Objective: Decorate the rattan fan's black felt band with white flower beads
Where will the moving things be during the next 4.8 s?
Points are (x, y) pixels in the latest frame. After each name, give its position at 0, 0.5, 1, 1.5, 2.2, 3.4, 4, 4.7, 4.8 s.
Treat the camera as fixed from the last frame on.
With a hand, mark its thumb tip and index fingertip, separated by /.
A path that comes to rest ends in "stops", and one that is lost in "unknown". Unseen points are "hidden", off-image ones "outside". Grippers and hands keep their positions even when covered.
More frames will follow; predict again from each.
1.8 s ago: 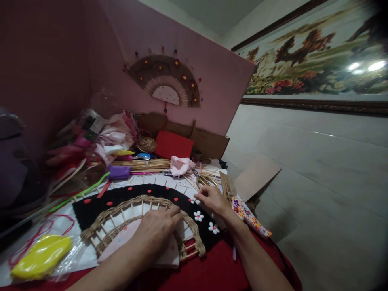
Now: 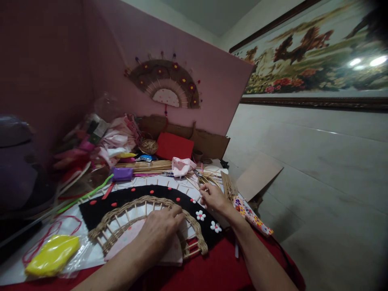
left hand: (175, 225)/(184, 221) (175, 226)/(184, 222) (176, 225)/(186, 223) (175, 225)/(186, 221) (176, 225)/(186, 223) (176, 226)/(185, 223) (174, 203)/(178, 196) (184, 202)/(181, 201) (184, 202)/(181, 203)
right hand: (202, 191)/(199, 192) (199, 188)/(197, 192) (194, 187)/(192, 192) (195, 189)/(196, 195) (197, 194)/(197, 193) (197, 199)/(195, 193) (195, 187)/(196, 191) (183, 210)/(182, 205) (183, 209)/(182, 206)

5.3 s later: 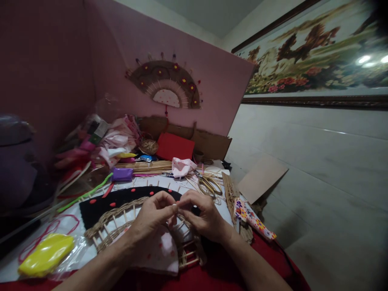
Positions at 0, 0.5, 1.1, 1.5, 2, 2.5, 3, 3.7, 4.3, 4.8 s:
small white clay petal: (176, 205) (174, 206) hidden hidden hidden hidden hidden hidden (171, 199) (172, 202)
left hand: (180, 204)/(174, 207) (175, 204)/(170, 202) (182, 204)/(181, 209) (177, 195)/(175, 210) (177, 195)/(175, 211) (181, 201)/(175, 214) (180, 201)/(175, 213) (183, 205)/(176, 214) (173, 197)/(175, 202) (176, 201)/(173, 207)
right hand: (181, 211)/(178, 210) (183, 206)/(184, 207) (182, 205)/(179, 206) (188, 198)/(182, 196) (185, 203)/(179, 202) (181, 209)/(178, 207) (183, 208)/(179, 208) (184, 210)/(182, 212) (180, 217)/(173, 214) (177, 213)/(174, 211)

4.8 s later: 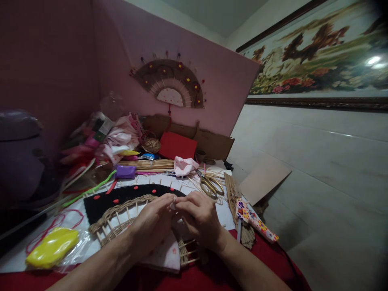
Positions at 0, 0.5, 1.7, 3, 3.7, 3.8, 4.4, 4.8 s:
left hand: (179, 200)/(176, 205) (178, 197)/(175, 202) (179, 196)/(178, 206) (191, 198)/(187, 196) (195, 191)/(196, 193) (197, 192)/(197, 193) (207, 191)/(202, 187) (204, 184)/(198, 185)
right hand: (180, 211)/(176, 209) (183, 214)/(176, 205) (193, 203)/(187, 199) (199, 186)/(198, 194) (202, 184)/(204, 190) (202, 184)/(204, 189) (205, 178)/(201, 191) (202, 181)/(196, 190)

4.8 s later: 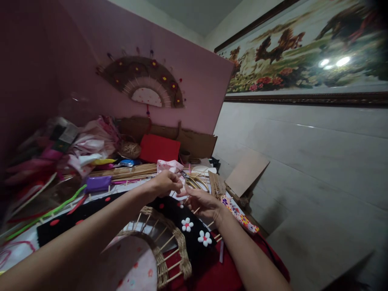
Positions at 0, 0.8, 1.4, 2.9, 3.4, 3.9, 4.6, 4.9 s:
small white clay petal: hidden (180, 198) (181, 198) (180, 198) (180, 198) (181, 198) (181, 199) (177, 208)
left hand: (185, 188)/(180, 190) (179, 197)/(179, 198) (178, 199)/(178, 200) (166, 207)/(178, 202) (166, 206)/(178, 197) (168, 207)/(179, 201) (167, 206)/(180, 200) (163, 202)/(168, 193)
right hand: (185, 185)/(179, 195) (183, 196)/(178, 193) stops

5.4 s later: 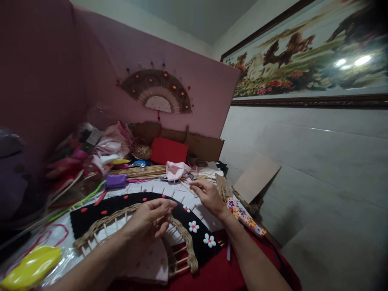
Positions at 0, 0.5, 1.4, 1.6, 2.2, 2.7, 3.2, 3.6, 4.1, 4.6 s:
small white clay petal: hidden (172, 208) (171, 211) (171, 211) (164, 200) (171, 204) stops
left hand: (173, 200)/(176, 205) (174, 208)/(169, 207) (174, 209)/(167, 209) (173, 211)/(167, 210) (166, 197)/(167, 200) (175, 205)/(172, 213) (174, 205)/(168, 209) (173, 204)/(171, 210) stops
right hand: (191, 188)/(188, 187) (173, 213)/(172, 210) (173, 215)/(171, 213) (174, 214)/(172, 214) (180, 202)/(181, 203) (177, 209)/(169, 207) (177, 208)/(169, 205) (177, 208)/(172, 207) (178, 209)/(173, 210) (177, 211)/(174, 213)

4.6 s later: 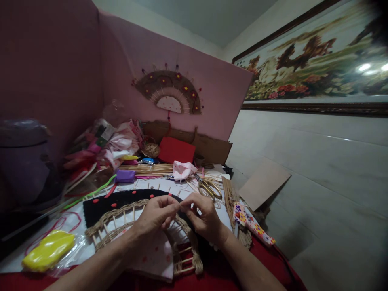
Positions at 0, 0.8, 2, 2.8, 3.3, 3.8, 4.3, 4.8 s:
left hand: (182, 203)/(178, 210) (179, 202)/(177, 206) (178, 201)/(176, 203) (183, 206)/(179, 211) (179, 198)/(176, 207) (180, 203)/(178, 204) (171, 189)/(184, 196) (179, 202)/(180, 202)
right hand: (185, 209)/(182, 211) (181, 212)/(178, 212) (175, 222)/(172, 218) (183, 209)/(179, 208) (188, 204)/(183, 203) (187, 207)/(182, 205) (175, 219)/(171, 211) (180, 209)/(176, 204)

